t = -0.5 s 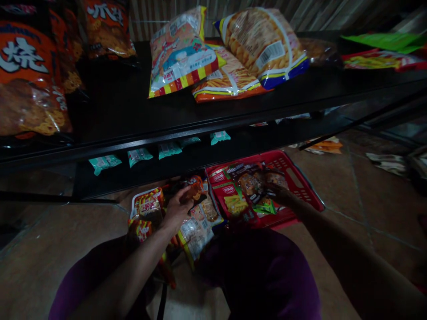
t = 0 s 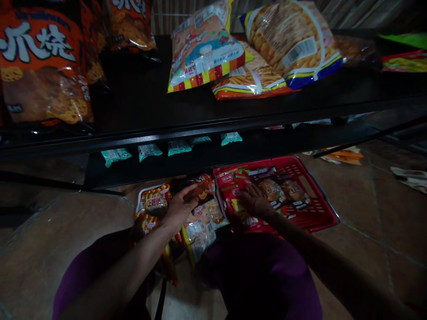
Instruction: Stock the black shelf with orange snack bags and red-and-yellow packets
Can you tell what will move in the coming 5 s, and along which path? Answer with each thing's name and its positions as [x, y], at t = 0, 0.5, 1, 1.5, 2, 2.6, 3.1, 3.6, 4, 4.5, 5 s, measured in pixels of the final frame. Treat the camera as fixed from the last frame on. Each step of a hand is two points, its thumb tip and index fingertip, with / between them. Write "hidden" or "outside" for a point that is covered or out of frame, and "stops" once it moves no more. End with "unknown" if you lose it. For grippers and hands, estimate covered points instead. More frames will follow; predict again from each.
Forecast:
orange snack bag: [202, 188] [197, 188] [185, 202] [110, 234] [129, 213] [150, 191] [150, 182] [159, 193] [168, 195] [160, 207] [157, 204]
red-and-yellow striped packet: hidden hidden [170, 250] [178, 232] [198, 217] [169, 236] outside stops
red packet with yellow picture: [235, 197] [248, 196] [260, 194] stops
left hand: [199, 200]/[199, 185] [193, 199]/[194, 184] [171, 215]/[184, 201] [92, 252]/[104, 227] [116, 228]/[126, 209] [139, 201]/[146, 187] [142, 191]/[148, 178] [149, 204]/[159, 187] [150, 190]/[147, 174] [146, 194]/[156, 175] [138, 256]/[155, 187]

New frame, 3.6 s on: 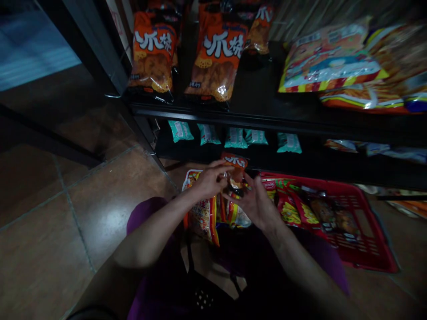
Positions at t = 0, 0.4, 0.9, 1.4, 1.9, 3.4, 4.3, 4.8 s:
orange snack bag: [234, 172] [239, 177] [243, 181] [278, 172] [303, 85] [290, 101] [293, 127] [275, 139]
left hand: [224, 178]/[235, 168] [230, 168]/[221, 156] [245, 167]/[236, 157] [285, 193]/[268, 161] [281, 128]/[261, 95] [255, 135]/[244, 119] [267, 143]/[262, 129] [276, 154]/[259, 138]
right hand: [252, 179]/[236, 174] [240, 189]/[241, 176] unknown

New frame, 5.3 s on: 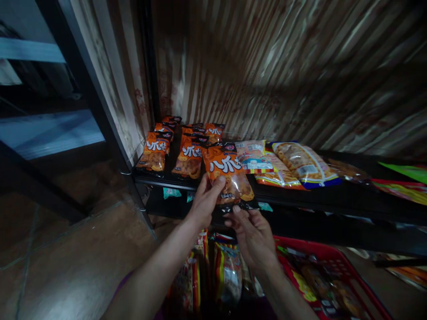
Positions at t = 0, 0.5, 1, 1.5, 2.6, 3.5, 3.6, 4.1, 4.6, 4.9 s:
orange snack bag: [228, 176] [239, 172] [240, 175] [229, 177] [252, 209] [245, 214] [238, 205] [259, 185] [236, 188] [232, 191]
left hand: [226, 176]/[224, 171] [236, 169]/[231, 168] [241, 177]/[234, 171] [230, 177]/[225, 168] [252, 212]/[244, 189] [227, 176]/[220, 183] [221, 172]/[215, 177] [266, 208]/[243, 173] [230, 180]/[225, 176] [224, 173]/[221, 172]
right hand: [235, 207]/[238, 207] [243, 203]/[244, 204] [262, 204]/[255, 197] [249, 203]/[243, 194] [279, 188]/[270, 186] [253, 211]/[243, 187] [245, 221]/[236, 189] [252, 208]/[270, 178] [256, 212]/[264, 184] [249, 207]/[243, 192]

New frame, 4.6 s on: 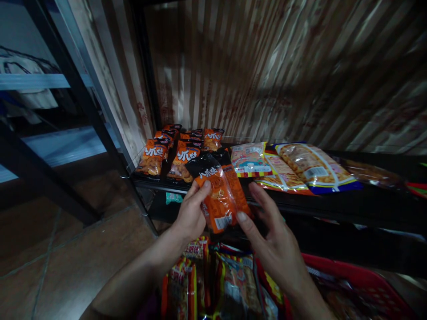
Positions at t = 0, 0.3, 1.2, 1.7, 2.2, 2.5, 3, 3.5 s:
orange snack bag: [219, 189] [216, 192] [224, 200] [227, 190] [223, 195] [222, 192] [226, 189] [224, 187]
left hand: [211, 180]/[210, 178] [204, 174]/[206, 173] [198, 166]/[202, 180] [212, 176]/[216, 182] [212, 179]/[214, 187] [208, 177]/[210, 188] [218, 183]/[216, 182] [217, 183]/[215, 181]
right hand: [239, 214]/[251, 185] [232, 209]/[231, 195] [249, 201]/[240, 197] [232, 210]/[231, 204] [232, 213]/[230, 212] [234, 214]/[230, 208] [235, 214]/[239, 211] [255, 209]/[253, 209]

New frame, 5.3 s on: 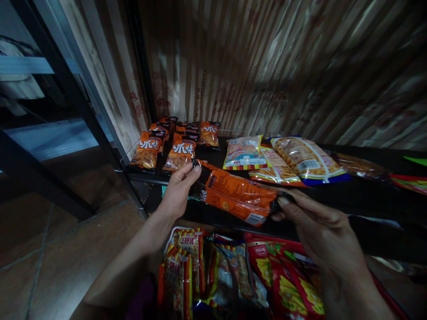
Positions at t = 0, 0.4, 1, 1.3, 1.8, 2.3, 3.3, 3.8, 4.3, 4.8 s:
orange snack bag: [237, 196] [229, 195] [225, 204] [233, 196] [225, 194] [217, 189] [227, 183] [213, 184] [201, 191] [190, 203]
left hand: [202, 167]/[204, 166] [194, 163]/[195, 170] [201, 166]/[201, 173] [204, 169]/[206, 169] [205, 169]/[202, 176] [198, 164]/[196, 176] [208, 170]/[209, 167] [202, 169]/[199, 169] [192, 160]/[193, 160] [187, 171]/[188, 172]

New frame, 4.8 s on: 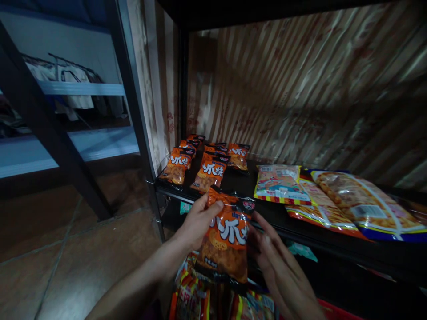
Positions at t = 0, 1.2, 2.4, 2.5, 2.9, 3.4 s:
orange snack bag: [227, 236] [222, 211] [209, 190] stops
left hand: [226, 199]/[223, 199] [225, 213]/[202, 175] [207, 183]/[195, 166] stops
right hand: [263, 229]/[254, 214] [231, 190]/[236, 192] [231, 166]/[233, 164] [227, 164]/[230, 161] [220, 164]/[224, 161] [217, 162]/[223, 164]

